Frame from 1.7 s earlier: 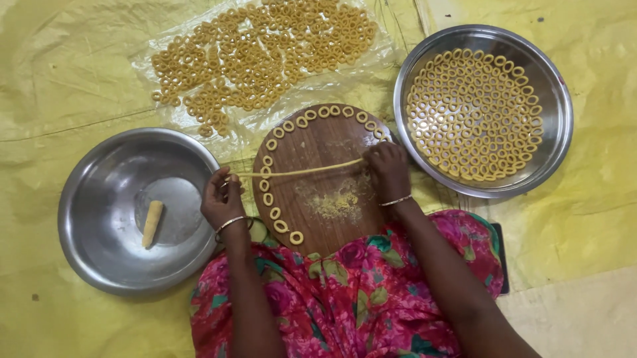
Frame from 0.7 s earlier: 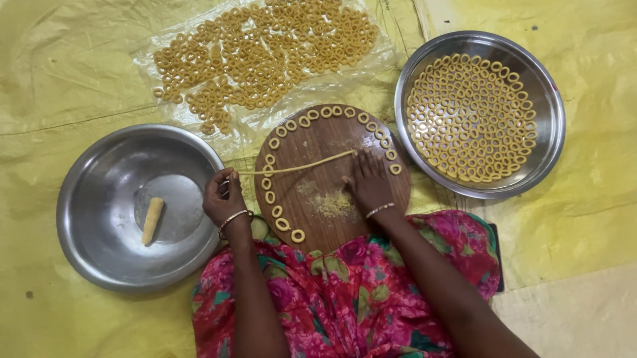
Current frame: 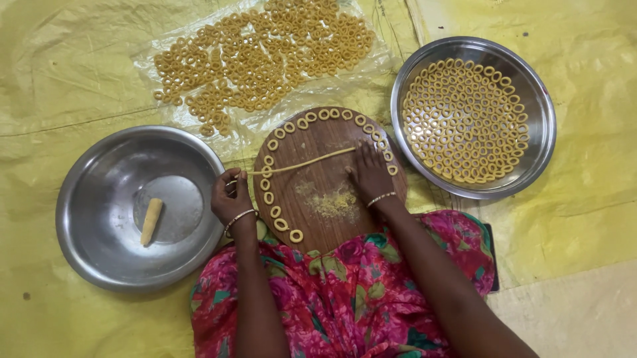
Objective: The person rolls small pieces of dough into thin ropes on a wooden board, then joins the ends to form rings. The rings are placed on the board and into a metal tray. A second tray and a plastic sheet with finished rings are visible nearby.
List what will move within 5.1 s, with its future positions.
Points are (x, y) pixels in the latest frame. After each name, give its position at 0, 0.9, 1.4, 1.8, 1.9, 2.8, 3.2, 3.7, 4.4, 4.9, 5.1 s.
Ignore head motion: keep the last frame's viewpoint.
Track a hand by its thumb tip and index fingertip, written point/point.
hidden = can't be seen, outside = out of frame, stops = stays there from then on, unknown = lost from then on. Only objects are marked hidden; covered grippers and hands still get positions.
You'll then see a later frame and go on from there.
thin dough rope: (301, 165) (342, 160) (332, 161) (342, 159) (342, 160) (357, 156) (356, 156) (361, 156) (355, 156) stops
small dough ring: hidden hidden hidden hidden hidden (320, 174) (318, 176) (317, 178) (303, 178) (318, 179) (318, 180)
left hand: (243, 174)/(238, 172) (326, 182)/(319, 162) (336, 188)/(320, 177) (304, 184)/(316, 191) (305, 183)/(313, 188) (310, 172)/(310, 173) (311, 176)/(309, 175) (316, 180)/(312, 171) (297, 176)/(295, 174) (313, 179)/(312, 178) (312, 178)/(310, 175)
right hand: (349, 168)/(359, 147) (335, 183)/(328, 173) (356, 156)/(355, 151) (323, 209)/(320, 198) (323, 208)/(321, 199) (329, 173)/(323, 169) (327, 177)/(321, 170) (324, 182)/(323, 171) (323, 180)/(321, 168) (324, 175)/(321, 172) (324, 178)/(320, 173)

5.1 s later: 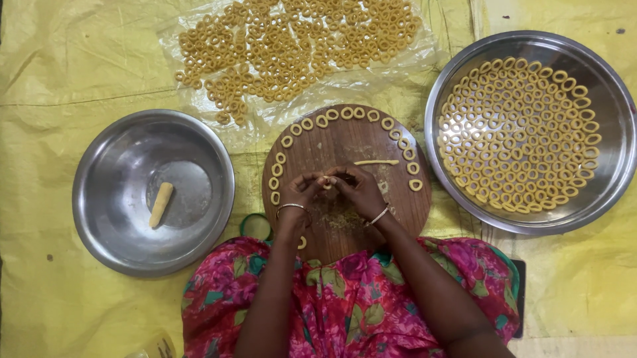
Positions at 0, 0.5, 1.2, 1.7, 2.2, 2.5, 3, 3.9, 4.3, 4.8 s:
small dough ring: (326, 183) (305, 176) stops
left hand: (322, 179)/(322, 175) (303, 175)/(301, 172) (311, 171)/(326, 179) (323, 176)/(327, 171) (324, 178)/(328, 173) (329, 181)/(328, 177) (326, 184)/(323, 177) (325, 179)/(326, 176) (325, 179)/(325, 173) (311, 179)/(313, 178)
right hand: (333, 181)/(331, 175) (331, 194)/(321, 180) (337, 176)/(335, 168) (340, 190)/(335, 182) (336, 185)/(337, 180) (336, 184)/(335, 179) (329, 189)/(332, 181) (336, 181)/(336, 175) (339, 179)/(336, 172) (340, 191)/(340, 183)

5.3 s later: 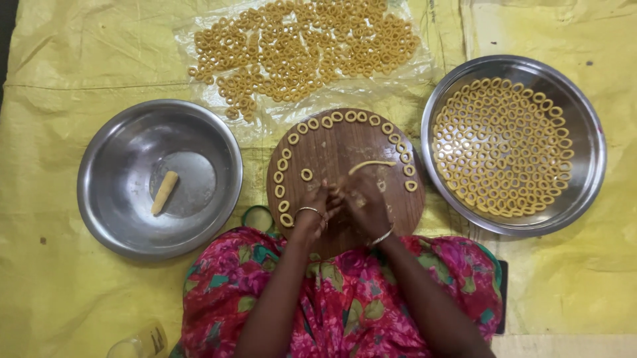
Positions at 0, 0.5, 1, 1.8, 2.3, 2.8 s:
thin dough rope: (370, 162) (369, 171) (373, 171) (367, 181) (337, 175) (321, 172)
left hand: (325, 183)/(335, 188) (343, 185)/(344, 182) (345, 182)/(346, 181) (328, 181)/(324, 177) (320, 176)/(320, 171) (305, 186)/(292, 181)
right hand: (347, 192)/(347, 180) (364, 189)/(364, 182) (359, 189)/(361, 183) (362, 182)/(366, 175) (350, 175)/(348, 166) (335, 176)/(331, 168)

